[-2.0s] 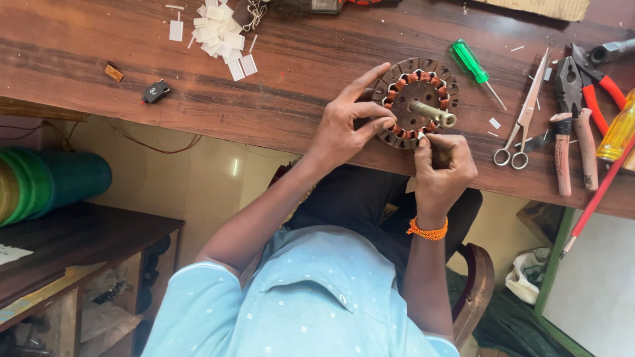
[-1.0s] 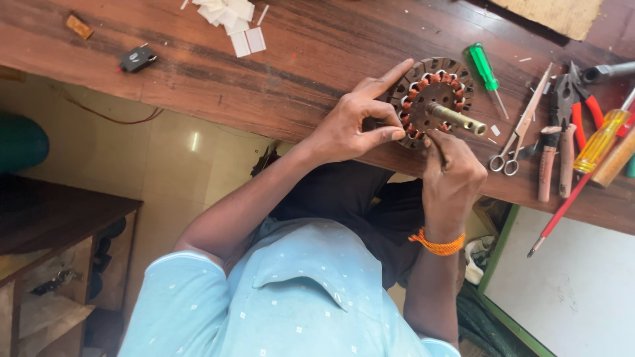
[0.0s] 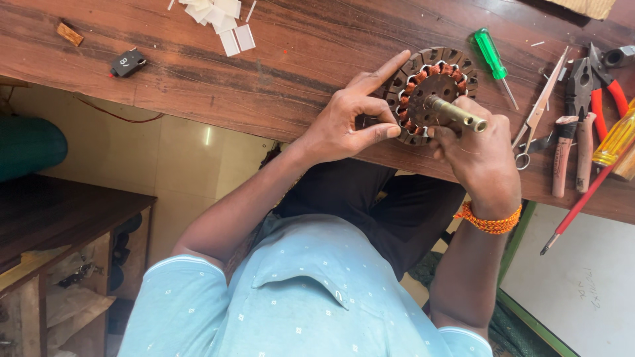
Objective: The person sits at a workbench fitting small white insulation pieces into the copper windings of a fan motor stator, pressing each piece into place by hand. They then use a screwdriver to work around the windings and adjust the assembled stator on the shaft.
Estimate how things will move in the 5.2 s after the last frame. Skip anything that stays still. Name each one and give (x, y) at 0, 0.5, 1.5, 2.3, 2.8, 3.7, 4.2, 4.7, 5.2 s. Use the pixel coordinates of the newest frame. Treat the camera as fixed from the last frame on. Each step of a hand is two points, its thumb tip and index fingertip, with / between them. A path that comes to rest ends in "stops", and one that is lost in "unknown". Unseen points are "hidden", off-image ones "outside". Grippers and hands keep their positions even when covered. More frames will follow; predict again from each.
thin copper wire: hidden hidden (405, 174) (411, 172) (415, 176) (425, 161) (429, 159) (431, 156) (418, 162)
left hand: (394, 136)/(386, 131) (395, 139)/(385, 135) (402, 182)/(393, 177) (407, 153)/(408, 145) (421, 152)/(422, 133) (421, 150)/(424, 135) (414, 151)/(423, 139) (416, 146)/(426, 135) (414, 146)/(425, 137)
right hand: (433, 127)/(436, 124) (441, 125)/(439, 119) (395, 174)/(403, 169) (455, 196)/(440, 194) (433, 192)/(427, 195) (427, 169)/(430, 174) (430, 166)/(433, 171) (437, 163)/(439, 163) (402, 202)/(410, 173)

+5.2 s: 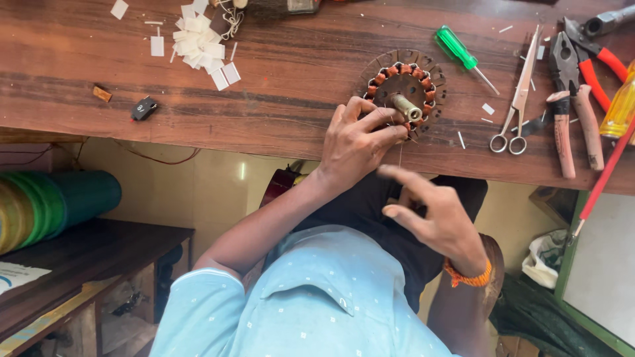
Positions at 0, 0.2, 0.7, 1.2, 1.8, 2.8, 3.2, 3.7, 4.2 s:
thin copper wire: (401, 156) (401, 155) (400, 153) hidden hidden (414, 138) (412, 139) (410, 141) (408, 142)
left hand: (397, 142)/(404, 131) (393, 141)/(401, 131) (395, 141)/(404, 134) (399, 143)/(407, 136) (399, 142)/(408, 133) (400, 143)/(406, 133) (401, 142)/(404, 134) (399, 141)/(401, 135) (355, 113)/(356, 107)
right hand: (391, 196)/(396, 167) (422, 161)/(433, 148) (396, 187)/(407, 180) (428, 161)/(434, 147) (429, 160)/(438, 133) (416, 146)/(420, 142) (486, 113)/(487, 109) (440, 106)/(441, 100) (475, 160)/(466, 159)

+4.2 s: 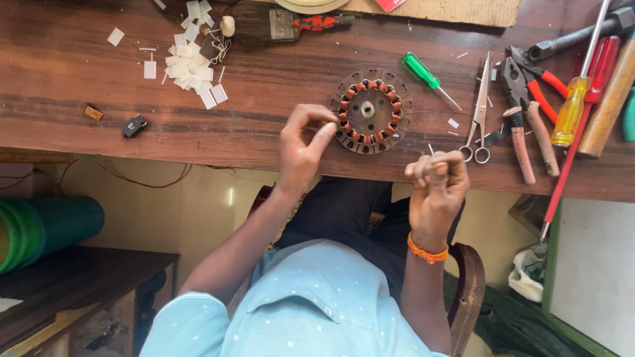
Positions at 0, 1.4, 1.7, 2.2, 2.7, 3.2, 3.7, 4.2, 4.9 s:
thin copper wire: (382, 154) (397, 187) (401, 175) (401, 171) (397, 150) (396, 149) hidden hidden (406, 156)
left hand: (333, 128)/(333, 122) (387, 161)/(383, 134) (388, 152)/(382, 132) (388, 149)/(380, 131) (388, 148)/(380, 127) (388, 148)/(383, 129) (389, 148)/(383, 132) (387, 148)/(385, 132) (385, 148)/(384, 143)
right hand: (442, 168)/(436, 168) (413, 216)/(414, 210) (404, 185)/(419, 188) (414, 174)/(421, 181) (396, 154)/(406, 158) (394, 151)/(401, 155) (395, 155)/(398, 148) (401, 153)/(405, 148) (414, 164)/(423, 147)

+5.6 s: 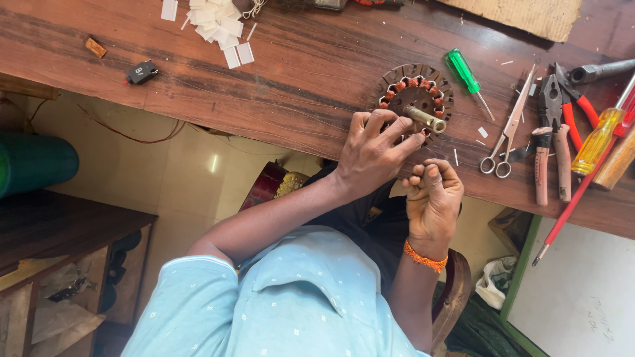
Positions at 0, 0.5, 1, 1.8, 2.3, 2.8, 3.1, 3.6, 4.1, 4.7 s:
fan motor stator with copper windings and shaft: (412, 105) (411, 106) (412, 106) (412, 105) (410, 101) (409, 96) (408, 92) (408, 94) (410, 96) (407, 107)
left hand: (410, 150)/(420, 133) (410, 149)/(422, 137) (409, 152)/(424, 138) (412, 156)/(423, 139) (418, 148)/(423, 136) (417, 136)/(420, 129) (415, 135)/(421, 127) (418, 133)/(418, 127) (419, 134)/(420, 128) (413, 149)/(418, 137)
right hand: (434, 168)/(429, 163) (446, 170)/(440, 167) (417, 189)/(423, 176) (414, 188)/(419, 173) (424, 168)/(430, 136) (431, 149)/(447, 128) (426, 150)/(436, 119) (428, 151)/(437, 136) (419, 170)/(424, 162) (422, 150)/(432, 140)

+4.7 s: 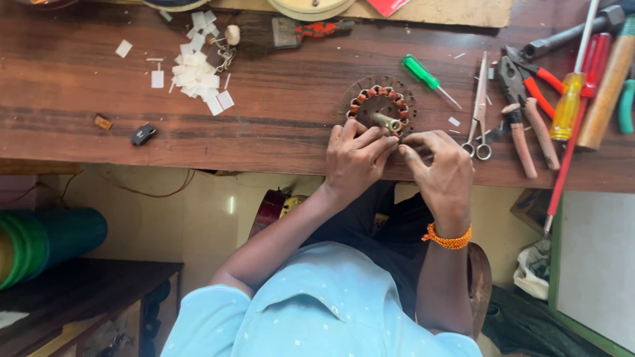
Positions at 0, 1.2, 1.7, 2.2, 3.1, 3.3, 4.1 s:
fan motor stator with copper windings and shaft: (380, 113) (375, 115) (378, 114) (379, 115) (368, 123) stops
thin copper wire: (401, 143) (441, 157) (428, 170) (432, 172) (384, 173) (392, 164) hidden
left hand: (394, 148)/(395, 137) (343, 131)/(341, 102) (349, 105)/(351, 89) (350, 100)/(355, 86) (314, 128)/(309, 131) (309, 126)/(306, 131) (295, 135)/(294, 135)
right hand: (401, 148)/(408, 137) (518, 134)/(517, 135) (511, 177)/(512, 177) (515, 191)/(516, 191) (492, 285)/(494, 283) (501, 285)/(501, 283) (510, 244)/(502, 243)

